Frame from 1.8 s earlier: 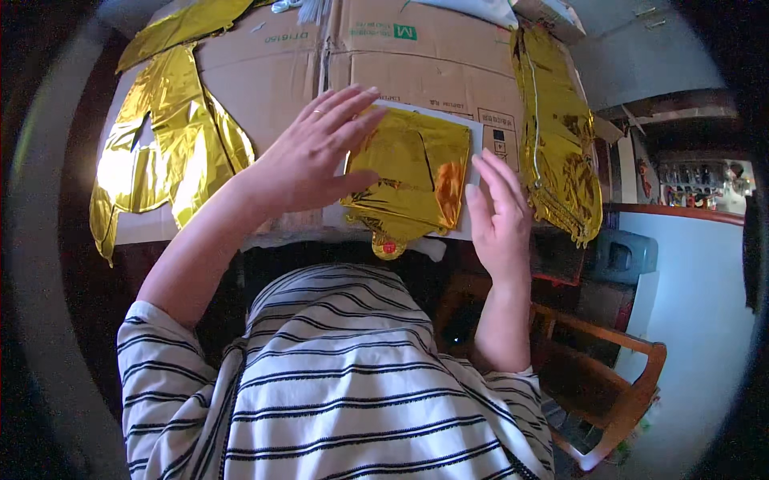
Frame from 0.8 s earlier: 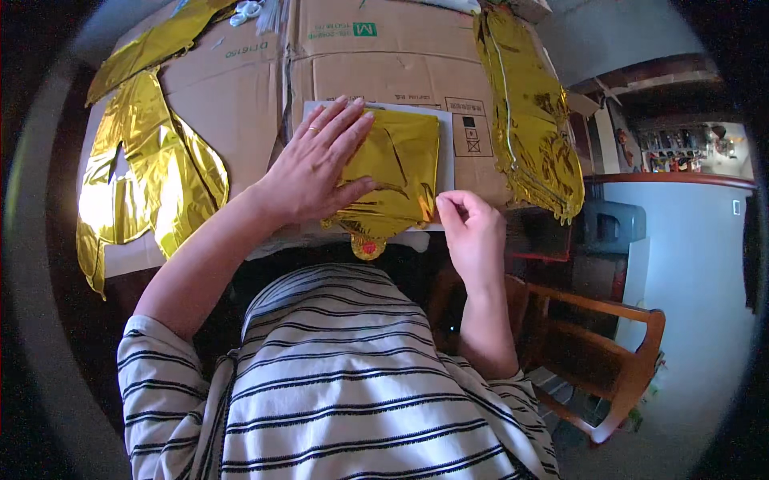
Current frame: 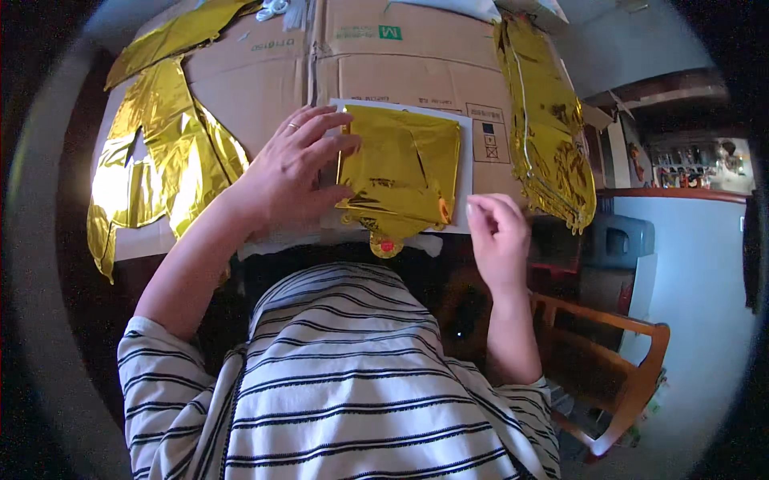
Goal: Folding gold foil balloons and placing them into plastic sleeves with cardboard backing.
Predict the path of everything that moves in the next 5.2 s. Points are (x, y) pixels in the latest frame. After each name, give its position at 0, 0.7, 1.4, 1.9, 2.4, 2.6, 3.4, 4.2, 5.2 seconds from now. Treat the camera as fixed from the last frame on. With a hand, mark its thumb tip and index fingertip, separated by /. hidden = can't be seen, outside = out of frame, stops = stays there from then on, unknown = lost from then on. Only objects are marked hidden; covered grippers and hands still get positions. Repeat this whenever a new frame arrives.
folded gold foil balloon: (399, 168) (402, 168) (395, 168) (400, 163) (401, 158) (402, 160) (411, 153) (405, 139) (401, 142)
left hand: (342, 185)/(356, 137) (369, 182)/(380, 114) (349, 179)/(363, 116) (345, 209)/(368, 168) (339, 196)/(355, 180) (341, 201)/(357, 181) (346, 147)/(351, 139) (352, 159)/(359, 142) (352, 182)/(351, 169)
right hand: (468, 205)/(473, 196) (451, 176)/(459, 179) (417, 193)/(430, 138) (411, 234)/(407, 221) (417, 221)/(414, 209) (415, 236)/(412, 217) (409, 202)/(406, 188) (389, 206)/(397, 190) (406, 206)/(414, 190)

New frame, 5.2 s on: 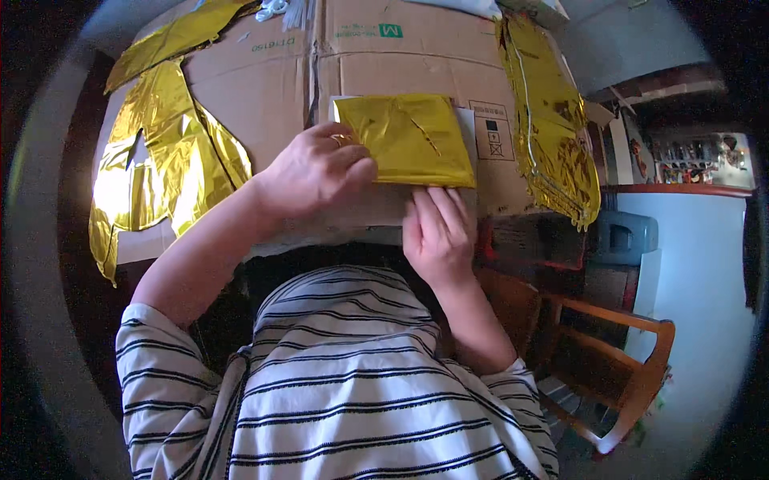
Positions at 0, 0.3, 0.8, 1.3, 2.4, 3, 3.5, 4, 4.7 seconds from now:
folded gold foil balloon: (404, 140) (397, 140) (385, 141) (401, 145) (392, 137) (404, 158) (413, 158) (412, 162) (412, 166)
small white ribbon coil: (264, 14) (264, 14) (259, 15) (312, 27) hidden hidden hidden hidden hidden
left hand: (355, 182)/(355, 169) (359, 193)/(361, 178) (371, 203)/(374, 185) (359, 203)/(367, 180) (349, 174)/(353, 162) (382, 199)/(384, 115) (389, 195)/(389, 109) (398, 196)/(387, 114) unknown
right hand: (410, 205)/(418, 188) (455, 174)/(459, 172) (266, 16)/(272, 13) (345, 33)/(343, 31) (446, 208)/(445, 197) (432, 143)/(430, 108) (491, 142)/(491, 108) (464, 123)/(461, 115) (469, 130)/(464, 123)

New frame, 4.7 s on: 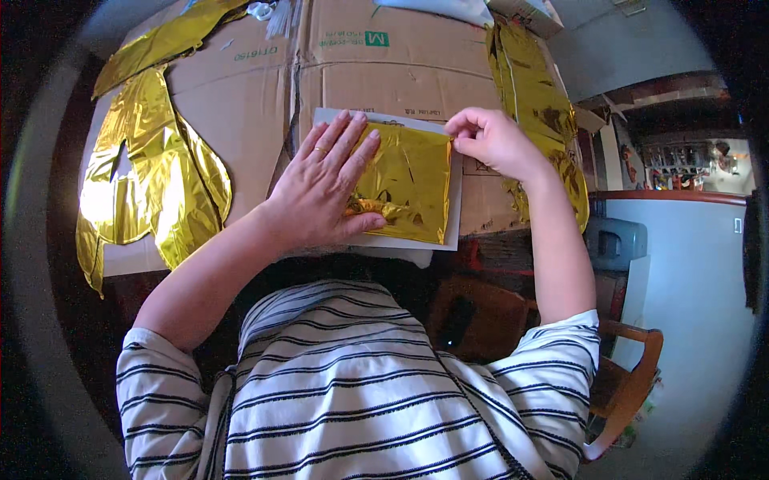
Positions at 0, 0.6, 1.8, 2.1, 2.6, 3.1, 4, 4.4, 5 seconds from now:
right hand: (456, 144)/(450, 136) (457, 144)/(452, 127) (456, 145)/(450, 134) (458, 144)/(453, 134) (455, 139)/(456, 135) (453, 147)/(457, 158) (462, 155)/(463, 147) (466, 156)/(469, 152) (407, 197)/(441, 138)

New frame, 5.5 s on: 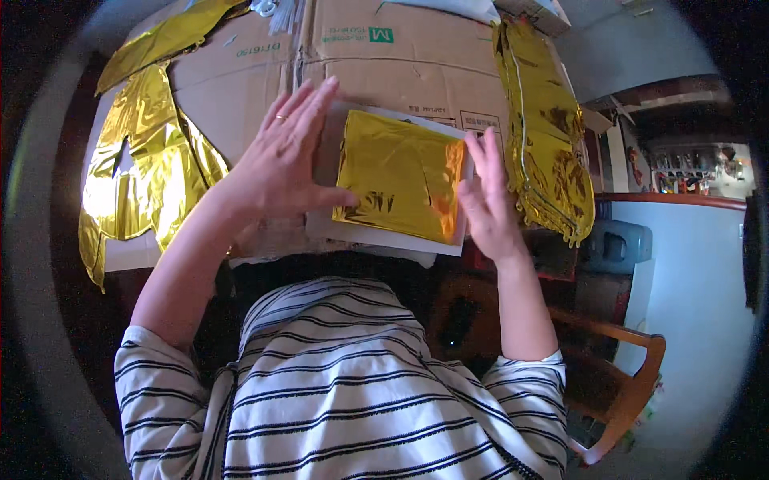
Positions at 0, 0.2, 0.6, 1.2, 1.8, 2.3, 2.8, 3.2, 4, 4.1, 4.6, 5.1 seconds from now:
left hand: (345, 187)/(330, 78) (329, 185)/(329, 91) (338, 171)/(340, 99) (337, 196)/(351, 116) (330, 202)/(342, 122) (327, 200)/(316, 194) (338, 187)/(338, 196) (333, 204)/(336, 209) (337, 210)/(328, 215) stops
right hand: (460, 182)/(489, 130) (493, 190)/(513, 141) (416, 192)/(443, 131) (496, 193)/(504, 151) (399, 181)/(438, 126) (398, 188)/(435, 136) stops

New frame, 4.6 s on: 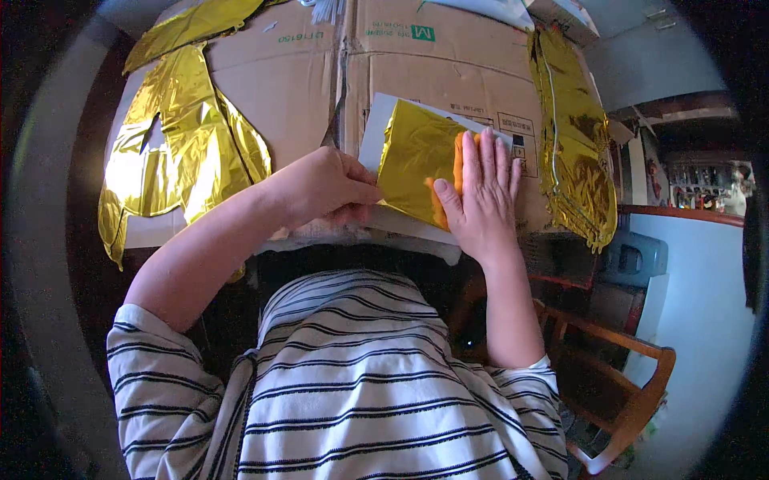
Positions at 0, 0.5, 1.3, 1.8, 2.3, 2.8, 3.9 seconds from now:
left hand: (379, 196)/(373, 204) (378, 198)/(369, 205) (375, 198)/(356, 210) (375, 198)/(351, 211) (368, 196)/(370, 191) (367, 208)/(372, 200) (376, 189)/(376, 185)

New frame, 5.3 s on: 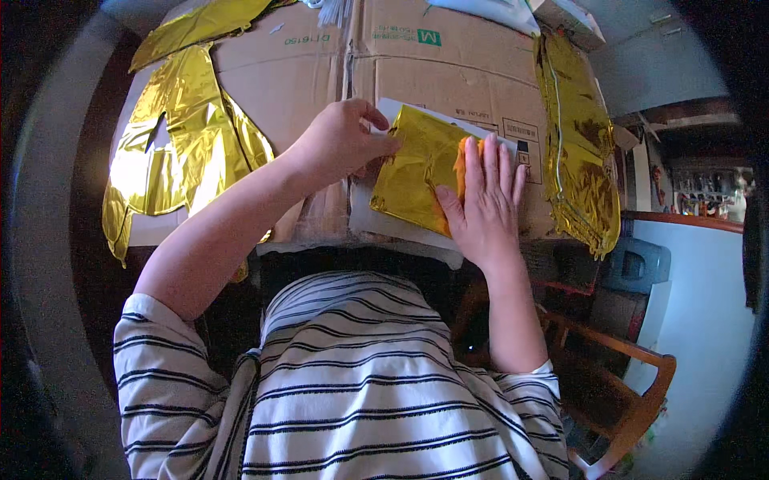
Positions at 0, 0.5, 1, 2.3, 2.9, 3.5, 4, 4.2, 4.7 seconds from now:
left hand: (395, 146)/(381, 135) (403, 125)/(388, 106) (409, 118)/(402, 109) (401, 108)/(393, 92) (401, 105)/(392, 103) (390, 93)/(389, 90) (399, 106)/(400, 96) stops

